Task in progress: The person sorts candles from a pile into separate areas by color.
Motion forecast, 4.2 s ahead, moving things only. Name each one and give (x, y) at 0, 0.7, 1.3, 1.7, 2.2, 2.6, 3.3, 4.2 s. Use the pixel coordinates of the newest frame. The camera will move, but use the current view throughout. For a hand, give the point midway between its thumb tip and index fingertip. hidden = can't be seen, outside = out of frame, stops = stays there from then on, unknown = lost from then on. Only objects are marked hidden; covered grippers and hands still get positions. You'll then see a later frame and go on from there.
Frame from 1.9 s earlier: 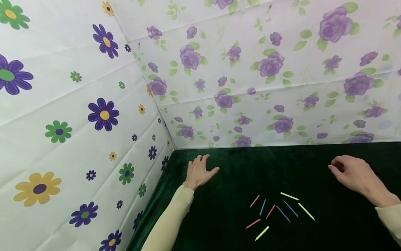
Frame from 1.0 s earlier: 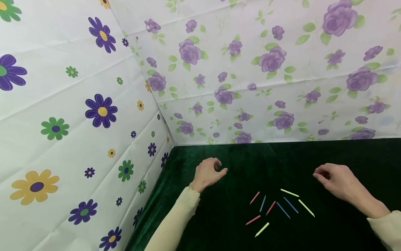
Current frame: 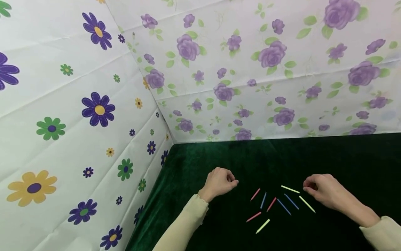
yellow candle: (307, 204) (307, 204) (306, 203) (306, 203) (304, 203) (303, 201) (292, 185) (276, 167)
left hand: (233, 181) (242, 202) (246, 217) stops
right hand: (299, 187) (302, 200) (303, 208) (305, 210) (305, 208) (304, 205) (293, 191) (277, 172)

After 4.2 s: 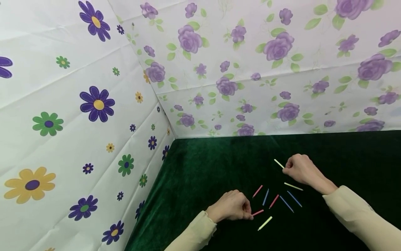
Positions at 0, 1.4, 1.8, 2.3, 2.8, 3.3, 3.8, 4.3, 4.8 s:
yellow candle: (279, 164) (272, 152) stops
right hand: (281, 170) (272, 158) (273, 156) (272, 157) (274, 156) (278, 158) (284, 165) (290, 171) (293, 177)

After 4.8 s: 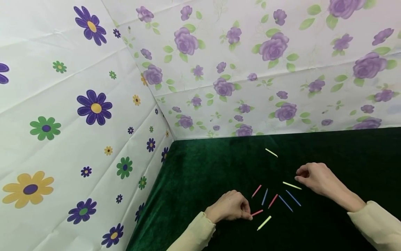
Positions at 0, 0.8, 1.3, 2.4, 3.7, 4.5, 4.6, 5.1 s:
yellow candle: (292, 185) (292, 185) (292, 185) (291, 186) (291, 185) (290, 182) (290, 182) (291, 175)
right hand: (291, 176) (297, 182) (297, 184) (294, 187) (292, 186) (292, 184) (292, 184) (293, 178)

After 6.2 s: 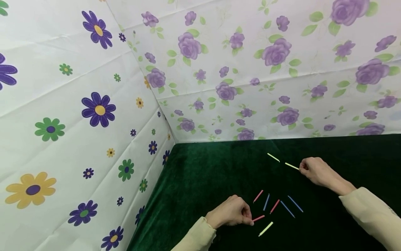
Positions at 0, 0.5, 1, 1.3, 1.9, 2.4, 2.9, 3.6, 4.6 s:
yellow candle: (293, 166) (288, 160) (284, 156) stops
right hand: (294, 170) (290, 163) (286, 158) (286, 158) (285, 160) (286, 161) (288, 163) (286, 170) (277, 193)

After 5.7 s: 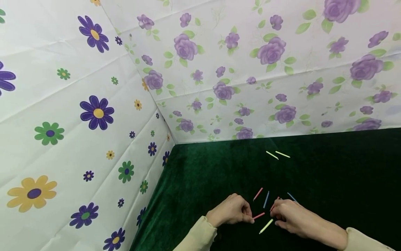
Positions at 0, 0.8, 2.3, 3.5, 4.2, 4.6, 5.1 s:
yellow candle: (266, 226) (264, 225) (266, 209) (274, 175) (276, 163) stops
right hand: (268, 220) (268, 224) (268, 208) (276, 176) (279, 165) stops

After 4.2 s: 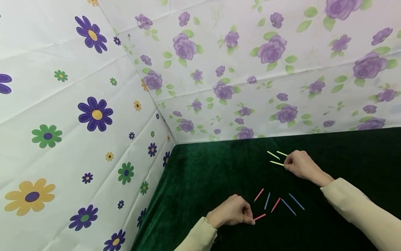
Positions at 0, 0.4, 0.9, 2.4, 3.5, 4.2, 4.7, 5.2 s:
right hand: (280, 165) (281, 164) (282, 165) (287, 170) (291, 192) (296, 200) (295, 205) (294, 207)

